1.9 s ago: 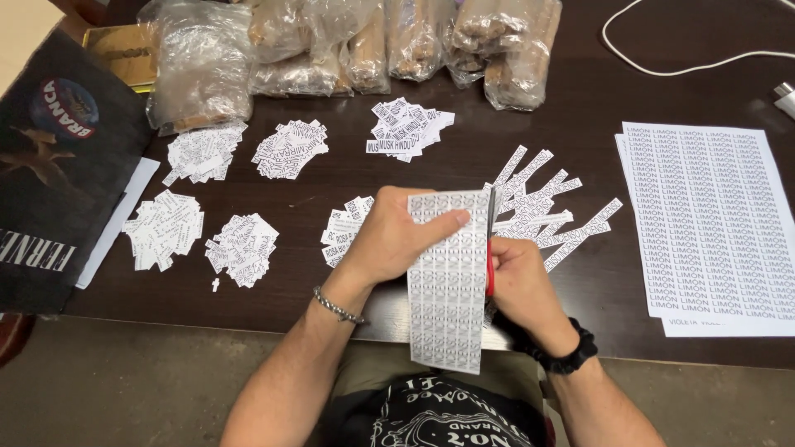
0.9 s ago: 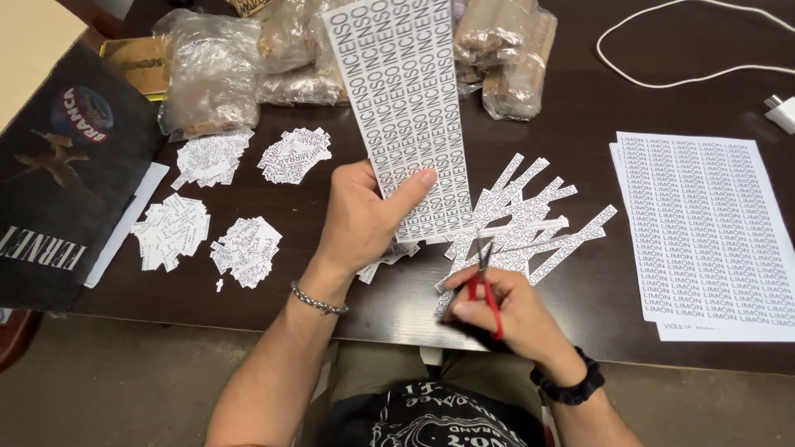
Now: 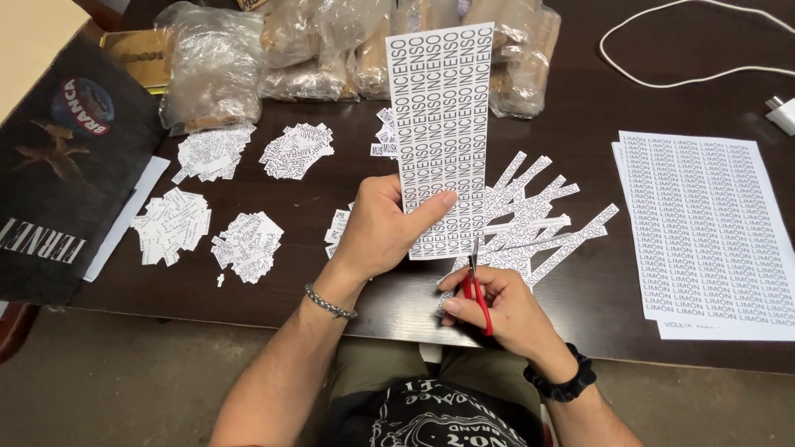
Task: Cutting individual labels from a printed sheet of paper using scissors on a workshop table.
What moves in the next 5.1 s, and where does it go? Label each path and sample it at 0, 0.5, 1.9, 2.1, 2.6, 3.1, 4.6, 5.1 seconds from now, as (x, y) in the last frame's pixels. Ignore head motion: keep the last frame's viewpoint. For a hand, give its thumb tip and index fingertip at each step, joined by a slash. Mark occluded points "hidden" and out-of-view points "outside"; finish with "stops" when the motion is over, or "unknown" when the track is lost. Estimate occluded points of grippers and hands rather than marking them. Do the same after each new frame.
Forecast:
white label sheet printed INCIENSO: (442, 143) (443, 143) (461, 157) (466, 172) (470, 180) (458, 199) (458, 249) (447, 250)
red-handled scissors: (475, 284) (472, 282) (478, 277) (481, 280) (485, 276) (485, 317) (488, 279) (483, 297)
left hand: (445, 202)/(439, 214) (444, 201)/(438, 213) (458, 215)/(437, 248) (463, 221)/(442, 252) (475, 225)/(464, 251) (475, 222)/(453, 237) (450, 237)/(440, 259) (453, 232)/(440, 240)
right hand: (442, 309)/(438, 291) (440, 305)/(439, 295) (440, 291)/(444, 297) (444, 289)/(448, 296) (448, 291)/(454, 294) (450, 299)/(459, 300) (436, 295)/(448, 283) (437, 296)/(445, 285)

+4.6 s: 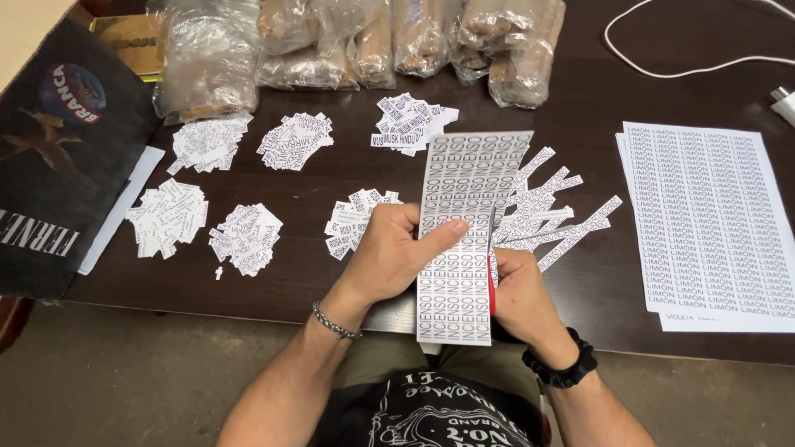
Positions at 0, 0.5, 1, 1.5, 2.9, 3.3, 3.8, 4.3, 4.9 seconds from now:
white label sheet printed INCIENSO: (462, 241) (452, 242) (451, 263) (457, 274) (456, 283) (452, 266) (473, 235) (452, 145) (464, 134)
red-handled scissors: (492, 271) (487, 289) (488, 275) (494, 270) (491, 267) (489, 252) (540, 224) (523, 260) (490, 278)
left hand: (453, 228)/(444, 251) (458, 224)/(444, 232) (450, 214)/(443, 229) (460, 224)/(454, 241) (470, 206)/(472, 217) (467, 196)/(468, 205) (490, 181)/(488, 183) (466, 181)/(458, 188) (457, 199)/(455, 203)
right hand: (440, 288)/(451, 275) (440, 289)/(448, 278) (434, 290)/(449, 285) (442, 280)/(457, 279) (448, 277)/(453, 266) (446, 266)/(452, 257) (486, 230)/(503, 208) (483, 272)/(480, 249) (453, 302)/(451, 277)

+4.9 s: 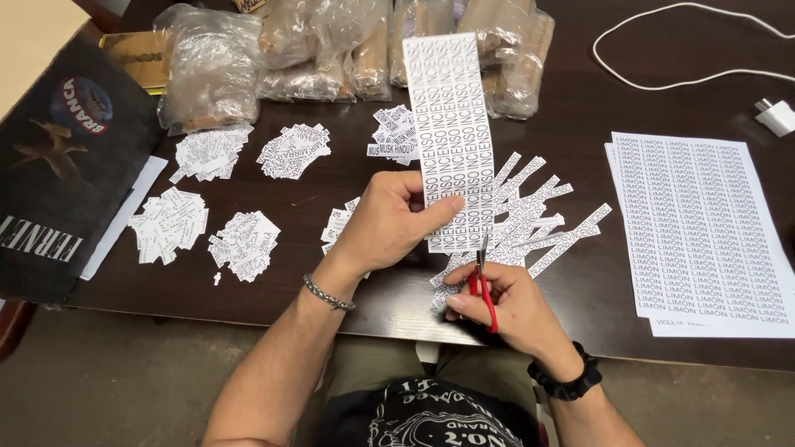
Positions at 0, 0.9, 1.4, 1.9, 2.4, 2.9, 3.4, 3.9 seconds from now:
white label sheet printed INCIENSO: (453, 143) (454, 160) (470, 142) (467, 161) (470, 179) (477, 186) (467, 204) (469, 212)
red-handled scissors: (481, 282) (481, 278) (480, 274) (482, 272) (487, 270) (486, 295) (481, 294) (487, 305)
left hand: (448, 205)/(446, 209) (450, 203)/(441, 195) (454, 212)/(443, 172) (457, 224)/(447, 179) (460, 236)/(453, 188) (459, 207)/(415, 148) unknown
right hand: (445, 305)/(443, 281) (445, 292)/(449, 294) (443, 287)/(446, 290) (444, 284)/(452, 293) (447, 286)/(453, 289) (454, 285)/(458, 284) (449, 273)/(452, 270) (452, 289)/(457, 284)

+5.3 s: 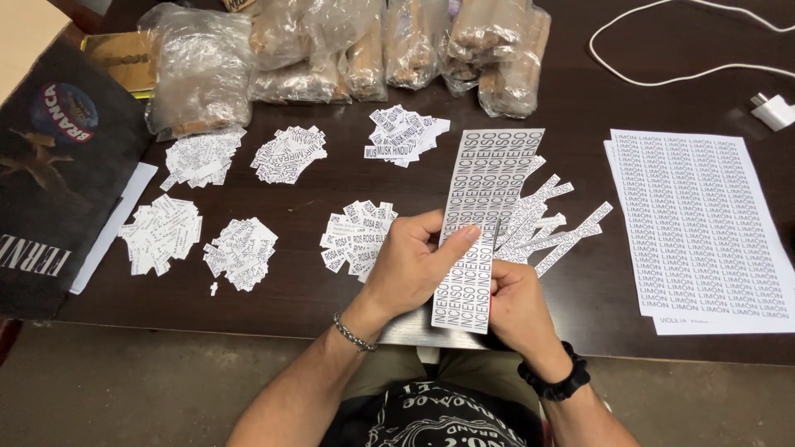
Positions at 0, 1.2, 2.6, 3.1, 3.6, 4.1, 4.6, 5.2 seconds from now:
white label sheet printed INCIENSO: (479, 227) (465, 267) (459, 291) (462, 290) (466, 241) (464, 174) (470, 179) (475, 180)
red-handled scissors: (493, 273) (489, 278) (486, 285) (490, 276) (536, 240) (541, 251) (487, 289) (487, 284)
left hand: (476, 230)/(464, 255) (468, 230)/(454, 254) (467, 225)/(455, 247) (471, 237)/(463, 255) (485, 199)/(473, 217) (484, 229)/(483, 229) (469, 218)/(471, 216) (475, 217)/(463, 232)
right hand: (459, 290)/(466, 276) (453, 293)/(461, 287) (453, 292)/(457, 281) (453, 287)/(458, 276) (491, 244)/(497, 228) (500, 254)/(499, 238) (452, 313)/(448, 286) (453, 301)/(451, 294)

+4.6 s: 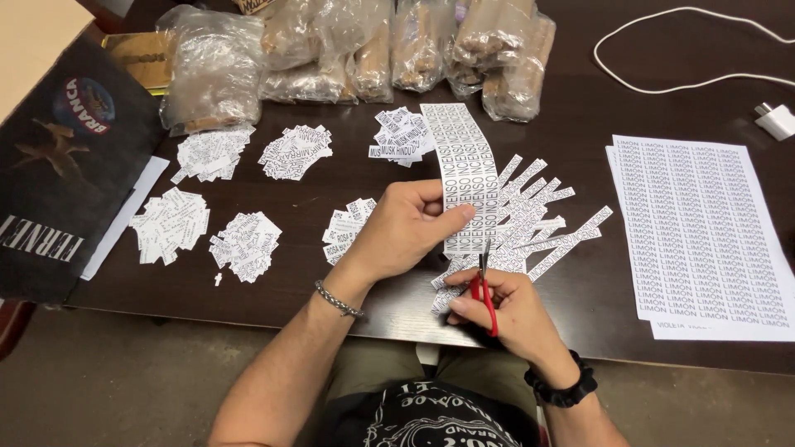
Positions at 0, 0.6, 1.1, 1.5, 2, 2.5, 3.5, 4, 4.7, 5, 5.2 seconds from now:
white label sheet printed INCIENSO: (468, 176) (472, 177) (473, 193) (474, 200) (468, 212) (480, 195) (475, 223) (473, 242) (471, 256) (469, 265) (463, 269)
left hand: (467, 214)/(468, 212) (471, 213)/(459, 227) (471, 223)/(446, 242) (473, 233)/(447, 251) (463, 227)/(460, 230) (464, 229)/(458, 245) (459, 252)/(453, 263) (463, 224)/(450, 246) (467, 241)/(455, 261) (460, 250)/(447, 264) (464, 225)/(451, 240)
right hand: (448, 308)/(445, 283) (450, 297)/(448, 290) (451, 295)/(449, 292) (452, 293)/(454, 295) (451, 297)/(453, 301) (454, 299)/(455, 298) (458, 294)/(463, 285) (461, 299)/(464, 283) (451, 290)/(456, 275) (456, 291)/(461, 283) (454, 294)/(459, 289)

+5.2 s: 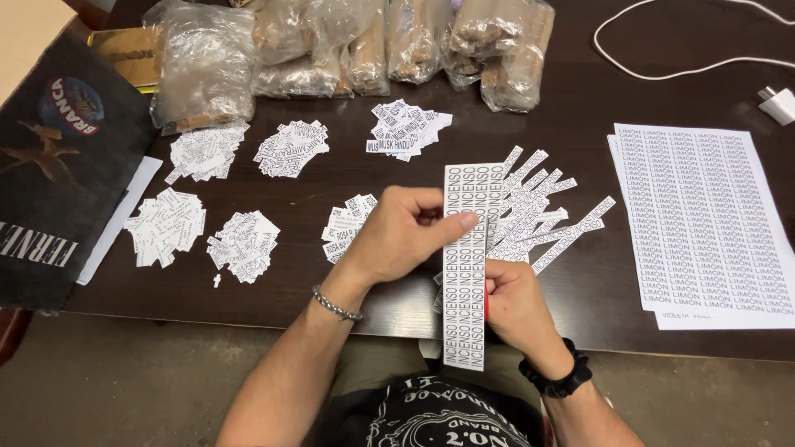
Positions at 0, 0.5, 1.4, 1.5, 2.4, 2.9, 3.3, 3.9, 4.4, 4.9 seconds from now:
white label sheet printed INCIENSO: (466, 267) (463, 281) (468, 297) (463, 294) (429, 148) (432, 159) (451, 173) (454, 178) (468, 190) (471, 203)
red-handled scissors: (486, 286) (486, 276) (491, 268) (487, 260) (496, 281) (474, 295) (473, 287) (473, 285) (479, 284) (483, 286)
left hand: (466, 223)/(452, 238) (467, 225)/(446, 250) (472, 227)/(463, 245) (469, 223)/(461, 242) (444, 199)/(442, 206) (439, 186)/(413, 214) (457, 212)/(421, 235) (460, 213)/(424, 235) (459, 227)/(450, 244) (460, 237)/(447, 252)
right hand: (456, 291)/(462, 285) (452, 289)/(461, 283) (453, 282)/(459, 271) (457, 272)/(462, 266) (461, 296)/(456, 272) (443, 319)/(438, 300) (441, 308)/(436, 293) (440, 303)/(440, 301) (441, 300)/(442, 298) (448, 299)/(452, 304)

